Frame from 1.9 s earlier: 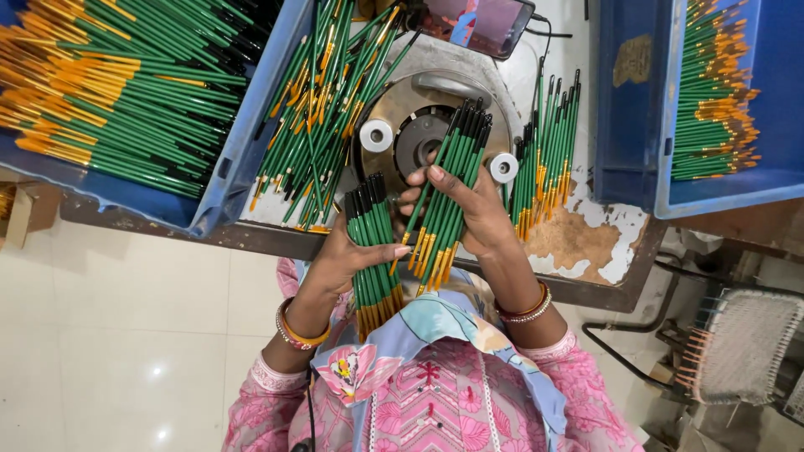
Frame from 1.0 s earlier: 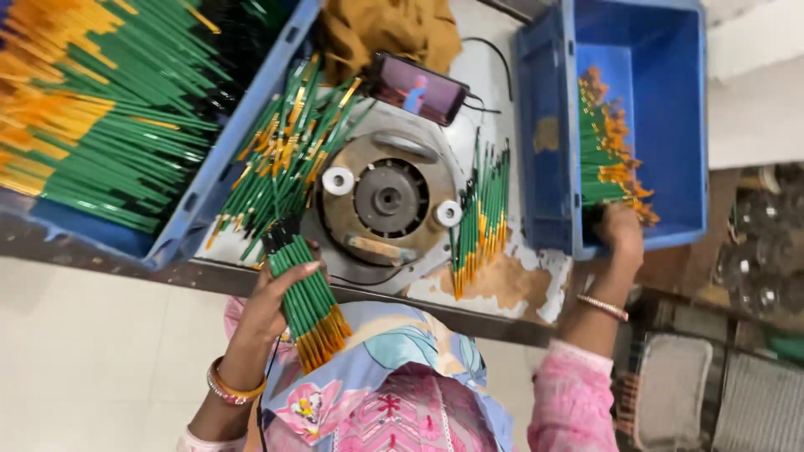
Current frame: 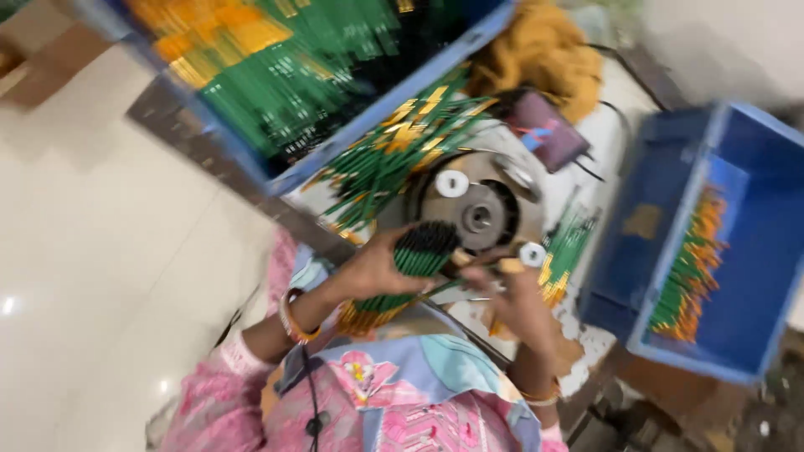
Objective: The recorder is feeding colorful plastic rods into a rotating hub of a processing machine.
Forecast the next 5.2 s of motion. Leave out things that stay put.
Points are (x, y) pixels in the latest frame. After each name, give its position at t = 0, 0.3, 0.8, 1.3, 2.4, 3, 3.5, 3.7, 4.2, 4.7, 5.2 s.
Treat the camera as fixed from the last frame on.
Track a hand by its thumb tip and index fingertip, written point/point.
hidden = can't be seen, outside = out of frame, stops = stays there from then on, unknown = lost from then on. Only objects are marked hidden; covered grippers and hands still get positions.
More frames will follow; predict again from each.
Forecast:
bundle of green paintbrushes: (400, 276) (369, 273) (373, 271) (376, 273) (370, 273) (392, 264) (371, 271) (370, 269) (368, 275) (374, 265) (377, 265)
handful of green paintbrushes: hidden (537, 234) (493, 227) (498, 230) (495, 233) (456, 270) (503, 234) (499, 233) (490, 225) (580, 257) (500, 228)
left hand: (429, 280)/(432, 229) (392, 236)/(391, 228) (398, 257)/(390, 238) (397, 264)/(393, 244) (392, 249)/(386, 239) (409, 279)/(407, 231) (392, 251)/(388, 244) (389, 258)/(387, 247) (392, 260)/(389, 248) (406, 269)/(402, 250) (400, 256)/(394, 247)
right hand: (464, 277)/(474, 271) (576, 237)/(567, 235) (488, 226)/(490, 225) (490, 226)/(491, 222) (484, 233)/(490, 232) (478, 260)/(479, 244) (513, 245)/(519, 237) (493, 244)/(500, 232) (490, 234)/(492, 222) (535, 253)/(536, 253) (497, 240)/(503, 226)

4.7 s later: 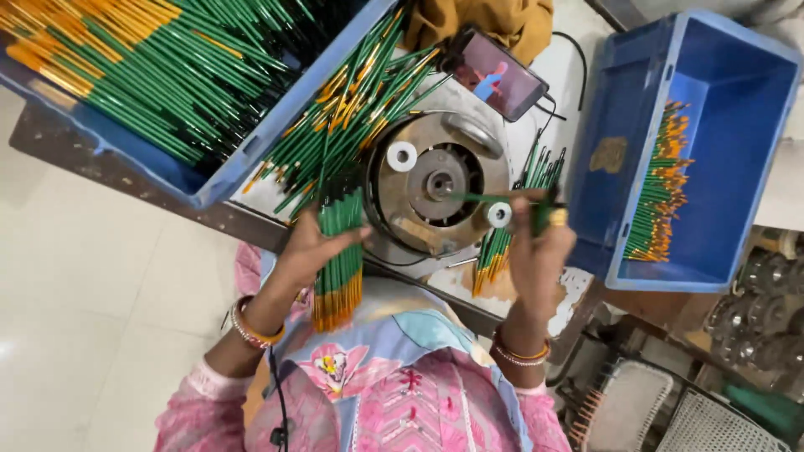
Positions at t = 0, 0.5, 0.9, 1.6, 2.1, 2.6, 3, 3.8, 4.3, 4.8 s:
bundle of green paintbrushes: (338, 254) (341, 252) (334, 256) (338, 257) (341, 255) (346, 254) (332, 254) (334, 254) (357, 260) (334, 259)
handful of green paintbrushes: (545, 213) (463, 193) (456, 193) (555, 246) (461, 198) (483, 227) (564, 223) (457, 199) (469, 249) (463, 206)
left hand: (371, 253)/(365, 233) (364, 239)/(357, 230) (354, 244)/(350, 232) (357, 231)/(354, 220) (362, 233)/(358, 224) (371, 254)/(366, 224) (361, 232)/(355, 221) (354, 237)/(350, 224) (383, 276)/(384, 243) (359, 238)/(346, 223)
right hand: (500, 216)/(502, 215) (463, 206)/(466, 191) (460, 201)/(465, 188) (522, 218)/(526, 213) (451, 204)/(458, 191) (446, 212)/(454, 202) (517, 215)/(514, 211) (454, 207)/(462, 194) (437, 251)/(449, 240) (459, 208)/(467, 194)

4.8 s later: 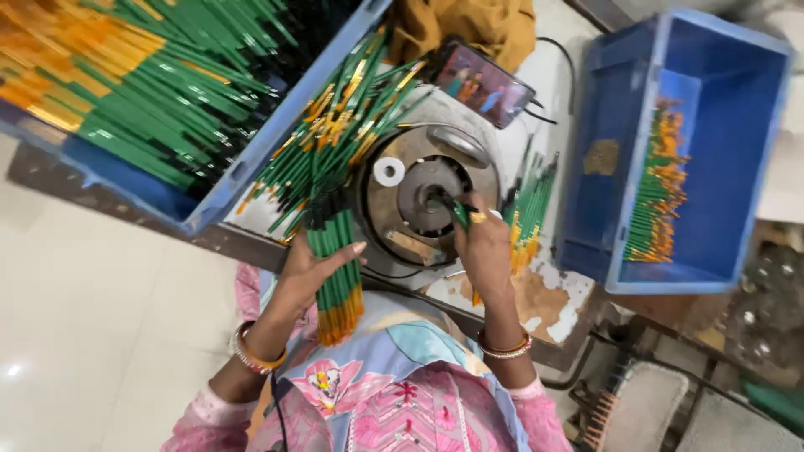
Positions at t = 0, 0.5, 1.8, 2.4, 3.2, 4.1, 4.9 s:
bundle of green paintbrushes: (333, 269) (332, 266) (331, 266) (354, 269) (333, 259) (331, 266) (338, 262)
handful of green paintbrushes: (460, 212) (459, 208) (449, 208) (414, 268) (449, 204) (559, 241) (453, 201)
left hand: (357, 248)/(345, 233) (347, 246)/(345, 234) (352, 250)/(348, 236) (375, 285)/(373, 251) (349, 237)/(349, 227) (350, 231)/(347, 217) (359, 249)/(354, 239)
right hand: (456, 215)/(464, 200) (454, 210)/(461, 195) (446, 219)/(460, 194) (420, 256)/(426, 237) (446, 215)/(459, 193) (521, 215)/(524, 211) (451, 212)/(464, 187)

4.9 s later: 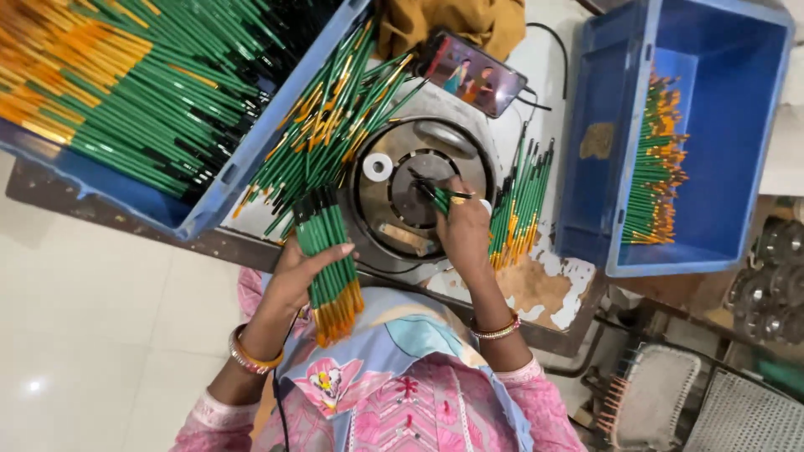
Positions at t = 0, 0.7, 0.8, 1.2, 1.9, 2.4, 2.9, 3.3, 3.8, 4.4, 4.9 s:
bundle of green paintbrushes: (328, 266) (331, 275) (335, 268) (332, 265) (336, 263) (331, 262) (326, 265) (346, 271) (332, 269) stops
handful of green paintbrushes: (440, 198) (513, 246) (454, 205) (438, 204) (459, 241) (446, 205) (441, 202) (416, 258) (449, 207) (451, 202) (480, 241)
left hand: (348, 252)/(343, 242) (346, 247)/(344, 234) (347, 253)/(347, 237) (348, 245)/(344, 231) (365, 265)/(363, 243) (349, 246)/(341, 236) (346, 247)/(343, 236) (373, 275)/(370, 255) (351, 246)/(347, 237) (347, 256)/(344, 237) (367, 271)/(361, 259)
right hand: (439, 210)/(450, 184) (478, 224)/(486, 212) (457, 219)/(464, 200) (436, 212)/(444, 192) (434, 243)/(436, 231) (446, 214)/(449, 192) (441, 211)/(447, 190) (410, 258)/(412, 237) (449, 219)/(457, 189) (443, 215)/(452, 192) (441, 250)/(452, 234)

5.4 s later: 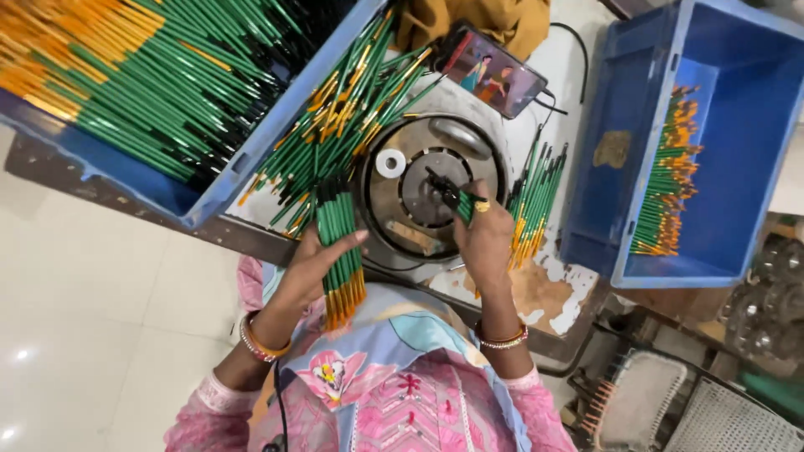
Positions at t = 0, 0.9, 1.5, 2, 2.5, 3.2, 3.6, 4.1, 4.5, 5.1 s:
bundle of green paintbrushes: (339, 252) (352, 258) (338, 256) (335, 264) (333, 256) (340, 259) (360, 259) (371, 262) (376, 265) (346, 254)
handful of green paintbrushes: (461, 203) (453, 252) (459, 202) (463, 198) (547, 228) (456, 209) (476, 231) (461, 236) (451, 241) (673, 222)
left hand: (359, 242)/(352, 227) (376, 267)/(376, 241) (360, 242)/(354, 233) (352, 248)/(349, 238) (362, 246)/(354, 231) (362, 246)/(356, 238) (381, 257)/(379, 238) (395, 271)/(391, 244) (404, 280)/(404, 240) (363, 238)/(357, 215)
right hand: (457, 216)/(465, 195) (428, 252)/(433, 241) (458, 213)/(463, 194) (452, 210)/(468, 188) (496, 221)/(506, 213) (453, 211)/(462, 195) (450, 216)/(460, 222) (440, 217)/(438, 210) (439, 217)/(435, 209) (631, 232)/(648, 219)

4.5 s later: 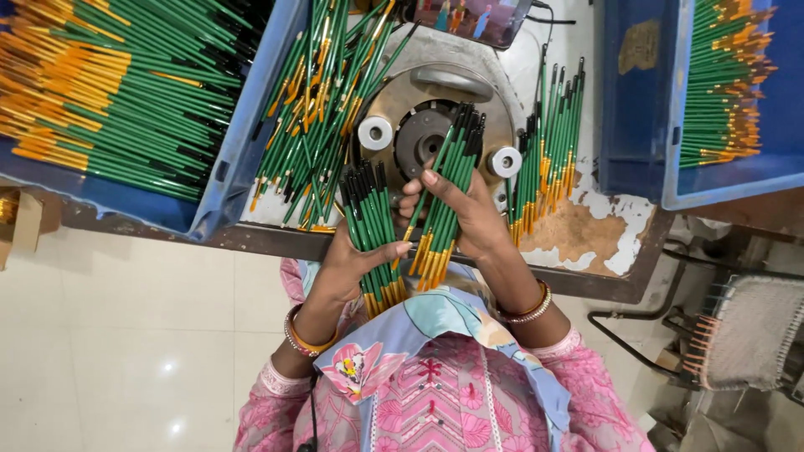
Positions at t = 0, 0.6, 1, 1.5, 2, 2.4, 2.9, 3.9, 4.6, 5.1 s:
bundle of green paintbrushes: (374, 239) (352, 233) (91, 171) (80, 118) (66, 95) (86, 92) (50, 71) (19, 59) (337, 249) (352, 245)
handful of green paintbrushes: (448, 198) (732, 120) (702, 76) (713, 101) (700, 96) (706, 102) (700, 111) (692, 117) hidden hidden
left hand: (405, 249)/(400, 208) (365, 214)/(356, 191) (129, 139)/(97, 108) (115, 99)/(126, 54) (96, 66)/outside (162, 117)/(165, 105) (137, 73)/(115, 23) outside (332, 237)/(344, 198) (351, 219)/(343, 178)
right hand: (429, 176)/(426, 168) (677, 144)/(698, 123) (677, 86)/(673, 65) (681, 112)/(685, 110) (663, 111)/(671, 109) (670, 113)/(679, 112) (670, 119)/(681, 118) (658, 116)/(668, 117) (322, 168)/(310, 143) (312, 97)/(315, 78)

